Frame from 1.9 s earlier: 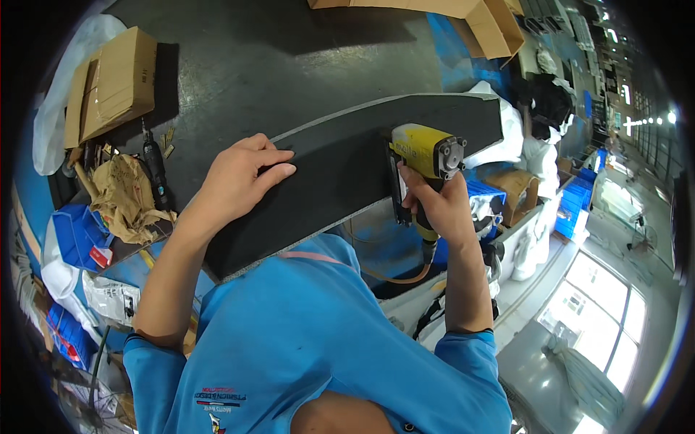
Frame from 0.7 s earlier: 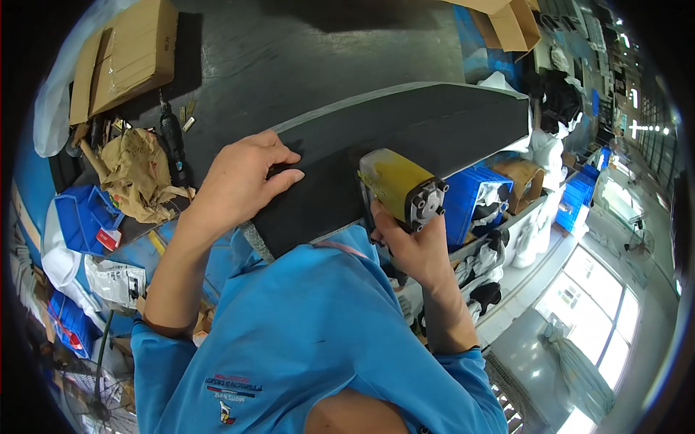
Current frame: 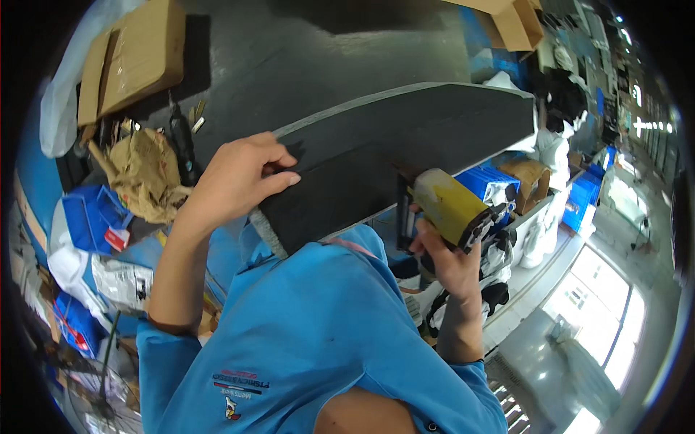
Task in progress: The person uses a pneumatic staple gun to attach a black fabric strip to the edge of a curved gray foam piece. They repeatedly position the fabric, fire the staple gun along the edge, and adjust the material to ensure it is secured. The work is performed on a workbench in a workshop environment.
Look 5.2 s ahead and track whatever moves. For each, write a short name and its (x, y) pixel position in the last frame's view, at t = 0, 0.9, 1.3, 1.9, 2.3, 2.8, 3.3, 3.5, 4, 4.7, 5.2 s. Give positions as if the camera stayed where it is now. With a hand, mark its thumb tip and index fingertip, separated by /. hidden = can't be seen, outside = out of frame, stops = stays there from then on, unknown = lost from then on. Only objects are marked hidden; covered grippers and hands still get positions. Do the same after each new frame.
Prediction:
yellow pneumatic staple gun: (447, 209) (502, 197) (493, 184) (495, 188) (476, 202) (536, 181) (534, 158) (534, 157) (519, 170) (502, 182) (493, 195)
gray foam panel with black fabric: (382, 149) (455, 125) (441, 135) (426, 142) (426, 143) (443, 131) (455, 127) (454, 127) (454, 128) (452, 128) (434, 143)
left hand: (288, 177)/(287, 161) (427, 172)/(446, 158) (434, 185)/(452, 164) (435, 188)/(451, 168) (425, 197)/(434, 184) (476, 142)/(486, 99) (470, 146)/(485, 100) (471, 146)/(487, 100) (469, 142)/(488, 102) (464, 126)/(482, 103) (377, 196)/(400, 134)
right hand: (420, 223)/(419, 204) (493, 205)/(488, 203) (483, 199)/(480, 194) (484, 203)/(481, 198) (468, 217)/(467, 208) (523, 186)/(520, 187) (526, 167)/(522, 168) (527, 168)/(522, 169) (510, 181)/(506, 182) (495, 197)/(492, 194) (482, 211)/(478, 203)

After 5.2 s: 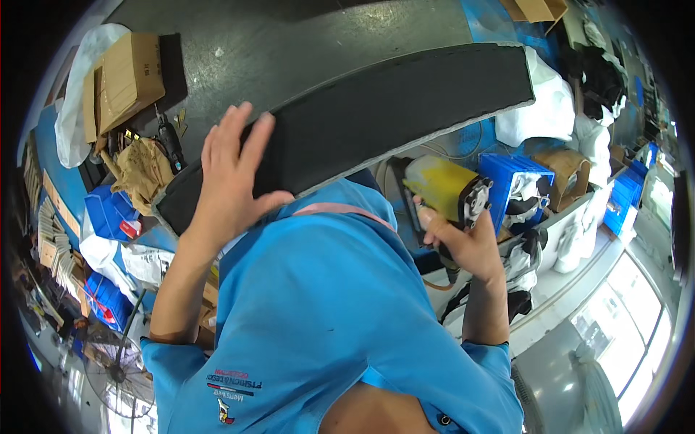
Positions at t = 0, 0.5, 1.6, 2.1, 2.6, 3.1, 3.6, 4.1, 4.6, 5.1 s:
yellow pneumatic staple gun: (444, 191) (407, 198) (353, 222) (337, 227) (297, 251) (274, 261) (372, 250) (495, 180) (531, 123) (450, 216)
gray foam panel with black fabric: (347, 125) (330, 132) (334, 132) (325, 138) (323, 141) (322, 144) (321, 138) (351, 109) (353, 157) (327, 142)
left hand: (281, 195)/(278, 125) (277, 216)/(297, 192) (264, 200)/(263, 155) (256, 205)/(233, 135) (239, 195)/(233, 138) (239, 193)/(235, 142) (228, 185)/(229, 146) (161, 182)/(173, 169) (215, 237)/(227, 227) (206, 222)/(212, 212)
right hand: (421, 213)/(422, 201) (379, 217)/(385, 211) (327, 242)/(336, 240) (314, 249)/(323, 242) (277, 271)/(283, 264) (258, 283)/(268, 270) (338, 264)/(348, 261) (495, 175)/(487, 184) (525, 120)/(512, 117) (466, 187)/(460, 181)

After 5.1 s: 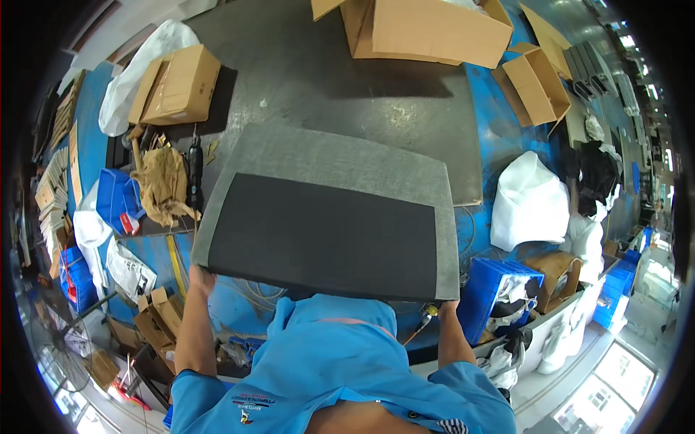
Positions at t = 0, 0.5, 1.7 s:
yellow pneumatic staple gun: (432, 310) (500, 230) (358, 264)
gray foam panel with black fabric: (329, 219) (347, 177) (355, 175)
left hand: (199, 251)/(207, 246) (239, 250)/(243, 247) (287, 244)/(285, 223)
right hand: (451, 282)/(447, 277) (491, 227)/(489, 232) (355, 277)/(359, 269)

